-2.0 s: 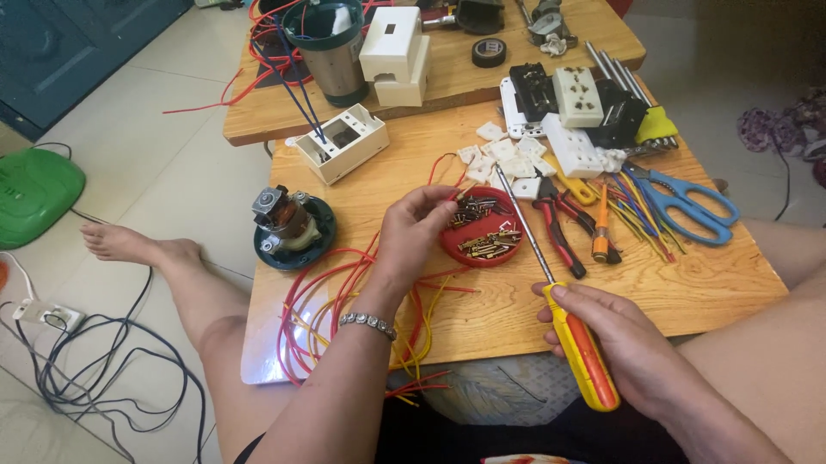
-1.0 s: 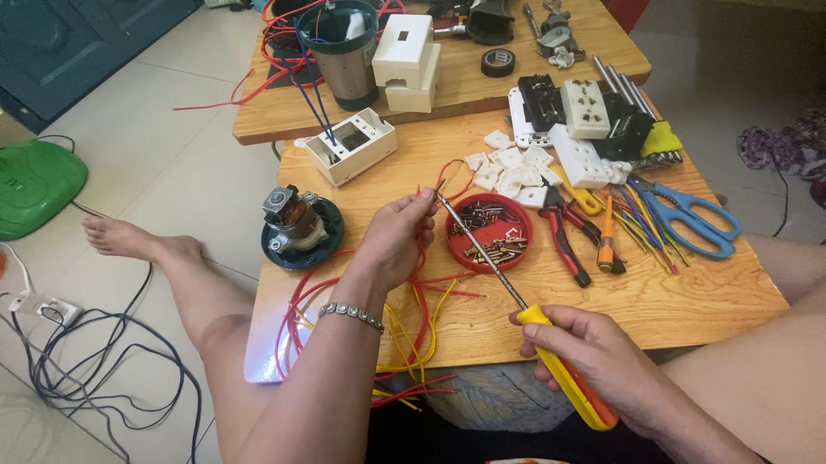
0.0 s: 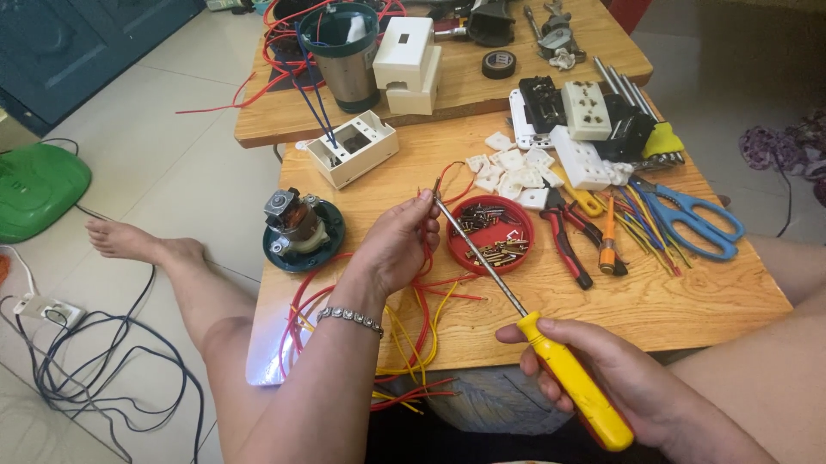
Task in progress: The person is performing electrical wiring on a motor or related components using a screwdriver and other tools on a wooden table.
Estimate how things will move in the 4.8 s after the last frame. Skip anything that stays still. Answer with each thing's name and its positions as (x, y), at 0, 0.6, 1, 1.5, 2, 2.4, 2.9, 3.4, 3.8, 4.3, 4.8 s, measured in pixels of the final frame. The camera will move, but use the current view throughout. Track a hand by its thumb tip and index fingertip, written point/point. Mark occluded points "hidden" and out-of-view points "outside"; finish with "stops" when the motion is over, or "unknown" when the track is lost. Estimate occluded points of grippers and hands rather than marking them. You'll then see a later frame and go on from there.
yellow and red screwdriver: (542, 338) (544, 337) (544, 342) (548, 340) (550, 343) (549, 361) (548, 361) (550, 361) (549, 354) (552, 348) (550, 347)
small brass wire connector: (436, 188) (442, 189) (445, 193) (450, 205) (453, 208) (460, 210) (465, 211) (464, 212) (453, 210) stops
left hand: (427, 192)/(435, 202) (433, 194)/(438, 203) (436, 197)/(441, 205) (440, 207)/(444, 221) (443, 208)/(448, 223) (450, 209)/(453, 226) (453, 211)/(454, 231) (453, 212)/(454, 232) (445, 210)/(449, 223) (441, 210)/(444, 224) (437, 209)/(439, 222)
right hand: (551, 325)/(505, 338) (556, 319)/(505, 329) (551, 325)/(511, 333) (541, 341)/(532, 342) (549, 320)/(540, 322) (525, 344)/(514, 340) (526, 354)/(512, 352) (523, 368)/(514, 335) (540, 355)/(533, 335) (534, 363)/(532, 350) (535, 362)/(537, 353)

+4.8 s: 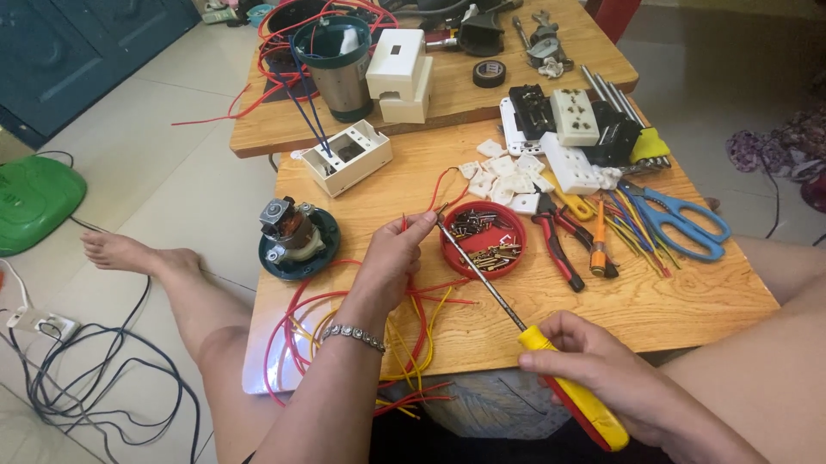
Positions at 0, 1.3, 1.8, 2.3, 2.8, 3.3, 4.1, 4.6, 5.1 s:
yellow and red screwdriver: (542, 347) (542, 350) (597, 308) (594, 311) (586, 311) stops
bundle of red and yellow wires: (372, 333) (372, 333) (372, 333) (372, 333) (377, 303) (403, 239) (379, 264) (391, 207) (389, 212)
left hand: (429, 212)/(431, 226) (428, 214)/(431, 227) (486, 237)/(479, 235) (466, 275)/(451, 196) (385, 256)/(383, 250) (406, 182)/(412, 177) (403, 292)/(408, 287) (394, 206)/(398, 199) (362, 284)/(381, 225)
right hand: (527, 362)/(529, 353) (547, 326)/(514, 356) (607, 280)/(568, 300) (604, 283)/(565, 303) (593, 284)/(559, 306) stops

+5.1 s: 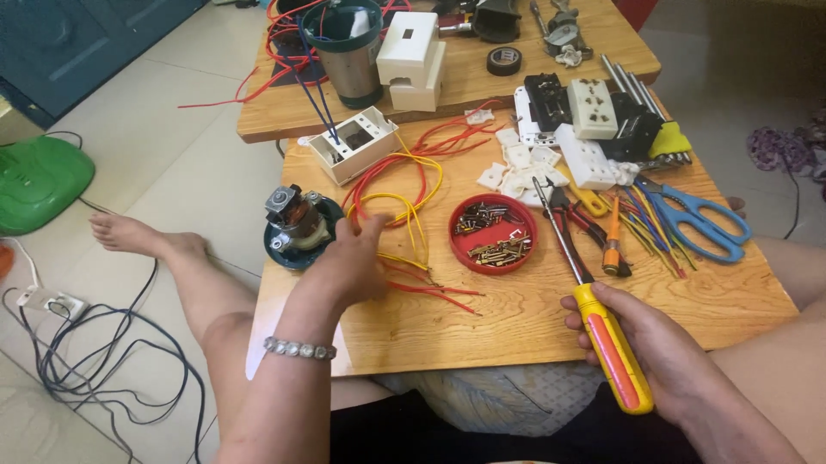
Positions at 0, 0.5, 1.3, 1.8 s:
bundle of red and yellow wires: (398, 206) (402, 189) (405, 178) (409, 167)
left hand: (367, 278)/(388, 219) (396, 214)/(379, 217) (419, 237)/(408, 195) (434, 202)/(414, 189)

